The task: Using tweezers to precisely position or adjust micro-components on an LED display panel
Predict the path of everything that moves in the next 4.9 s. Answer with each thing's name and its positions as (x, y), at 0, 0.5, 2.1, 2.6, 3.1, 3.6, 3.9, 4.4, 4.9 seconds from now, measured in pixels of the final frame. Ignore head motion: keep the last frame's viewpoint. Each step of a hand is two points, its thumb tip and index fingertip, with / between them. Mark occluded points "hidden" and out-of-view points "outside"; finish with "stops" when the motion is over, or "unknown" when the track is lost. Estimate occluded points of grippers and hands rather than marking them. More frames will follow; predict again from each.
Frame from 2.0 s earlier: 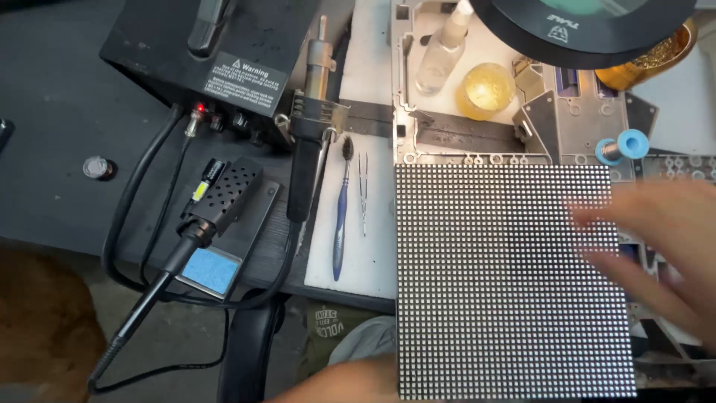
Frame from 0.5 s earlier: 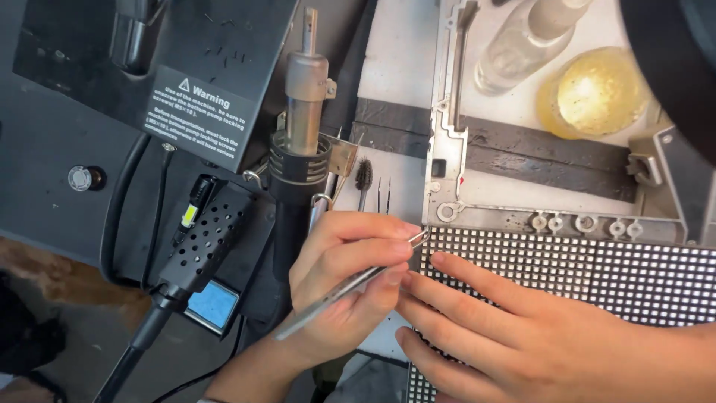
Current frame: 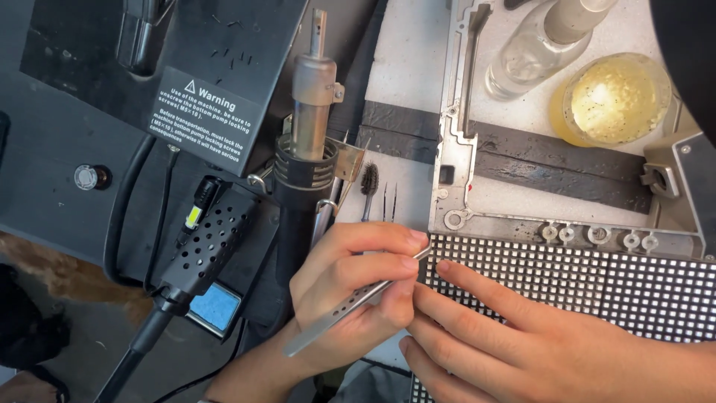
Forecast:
curved steel tweezers with perforated handle: (358, 300) (369, 295) (373, 291) (370, 289) (367, 287) (365, 284) (373, 286) stops
left hand: (409, 278)/(408, 267) (418, 277)/(417, 264) (426, 270)/(421, 260) (431, 269)/(421, 259) (422, 263)/(415, 259) (418, 262)/(408, 257) (424, 268)/(414, 255) (427, 275)/(422, 258) (418, 266)/(417, 261)
right hand: (441, 364)/(414, 339) (456, 345)/(411, 321) (480, 372)/(438, 344) (475, 359)/(437, 338) (475, 355)/(437, 334) (475, 352)/(437, 334) (475, 349)/(436, 332) (474, 358)/(438, 338) (477, 361)/(440, 340)

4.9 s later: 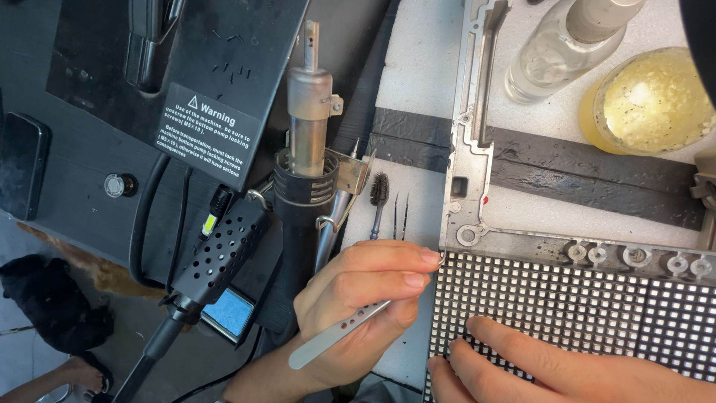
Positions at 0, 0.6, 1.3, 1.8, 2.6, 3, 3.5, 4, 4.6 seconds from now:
curved steel tweezers with perforated handle: (365, 315) (375, 334) (374, 322) (365, 308) (373, 320) (373, 327) (367, 324) (370, 326) (367, 332)
left hand: (416, 290)/(414, 286) (432, 308)/(426, 291) (431, 301)/(423, 289) (427, 285)/(417, 285) (437, 294)/(425, 286) (433, 306)/(426, 298) (432, 293)/(422, 294) (429, 301)/(422, 300) (430, 321)/(419, 299)

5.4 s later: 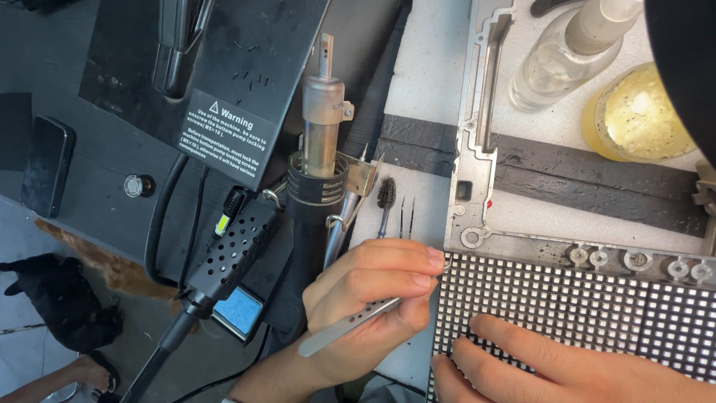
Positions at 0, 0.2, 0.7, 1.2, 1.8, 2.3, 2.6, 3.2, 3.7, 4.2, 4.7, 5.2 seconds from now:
curved steel tweezers with perforated handle: (373, 311) (374, 314) (373, 315) (376, 320) (379, 330) (378, 329) (376, 333) (380, 318) (378, 316) (372, 307) (371, 298) (368, 299)
left hand: (434, 290)/(425, 286) (435, 288)/(424, 286) (430, 290)/(423, 289) (428, 298)/(425, 292) (444, 314)/(432, 298) (441, 308)/(431, 301) (440, 311)/(426, 301) (442, 287)/(428, 287) (438, 289)/(426, 293) (433, 279)/(418, 287) (428, 280)/(414, 284) (428, 280)/(414, 282)

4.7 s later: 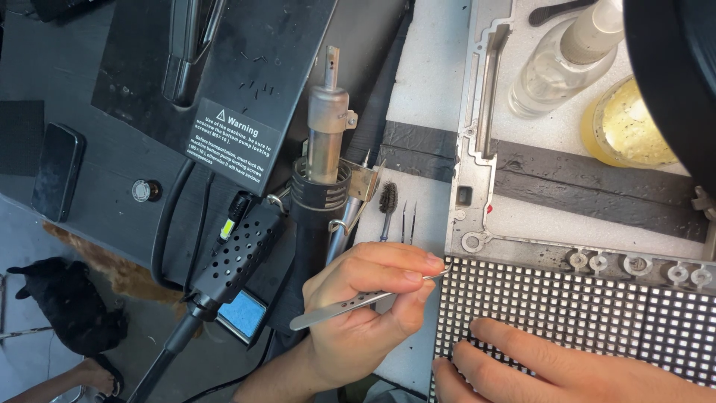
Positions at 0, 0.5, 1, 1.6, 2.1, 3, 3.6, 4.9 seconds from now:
curved steel tweezers with perforated handle: (369, 299) (367, 299) (366, 296) (361, 296) (347, 288) (334, 290) (337, 301) (341, 300)
left hand: (425, 282)/(411, 285) (425, 282)/(411, 283) (392, 295)/(399, 273) (391, 288)/(395, 276) (370, 287)/(383, 267) (365, 284)/(366, 269) (372, 291)/(369, 272) (384, 284)/(368, 277)
right hand: (490, 380)/(447, 357) (486, 389)/(452, 363) (483, 389)/(438, 361) (490, 392)/(442, 368) (492, 395)/(439, 370) (477, 396)/(428, 374) (479, 400)/(428, 375) (489, 393)/(436, 373)

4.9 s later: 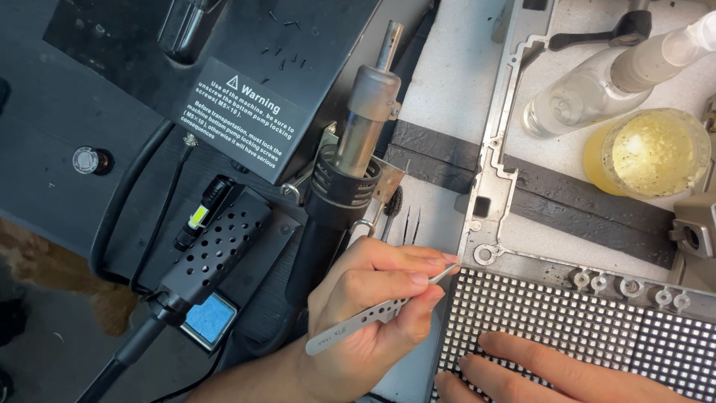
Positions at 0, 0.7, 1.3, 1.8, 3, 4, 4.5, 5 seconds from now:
curved steel tweezers with perforated handle: (383, 310) (382, 294) (376, 294) (379, 308) (398, 305) (405, 300) (407, 309) (412, 314)
left hand: (433, 294)/(417, 286) (432, 285)/(417, 277) (424, 288)/(409, 277) (435, 294)/(413, 283) (458, 287)/(430, 292) (458, 285)/(434, 282) (464, 292)/(437, 287) (476, 300)/(441, 290)
right hand: outside/(446, 386) outside/(447, 383) outside/(443, 384) outside/(446, 384) (510, 402)/(451, 379) (510, 388)/(458, 371) (507, 384)/(465, 373) (510, 391)/(463, 375)

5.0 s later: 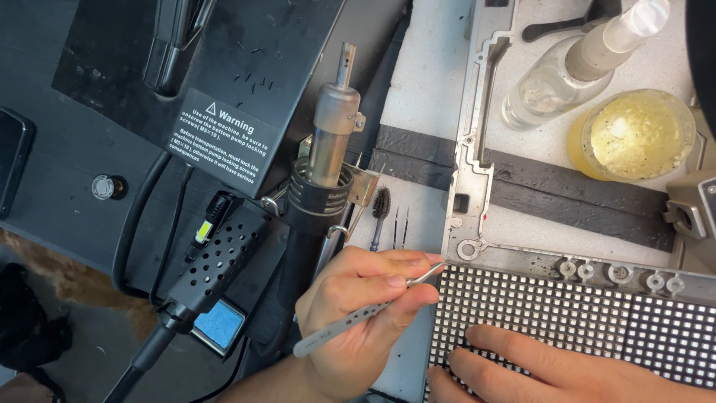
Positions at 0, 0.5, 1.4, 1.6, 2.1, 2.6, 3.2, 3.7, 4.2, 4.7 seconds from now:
curved steel tweezers with perforated handle: (369, 310) (346, 352) outside outside outside outside outside outside outside outside
small clear spray bottle: (568, 72) (568, 72) (623, 204) (576, 318) (523, 298) (503, 328) (523, 281) (572, 141) (584, 157) (584, 157)
left hand: (430, 293)/(395, 286) (402, 337)/(374, 319) outside outside outside outside outside outside outside outside
right hand: (490, 381)/(444, 368) outside/(469, 358) (608, 295)/(621, 219) outside/(567, 399) (513, 395)/(430, 302) outside/(437, 327) (522, 373)/(488, 246) (544, 193)/(556, 112) (584, 337)/outside outside

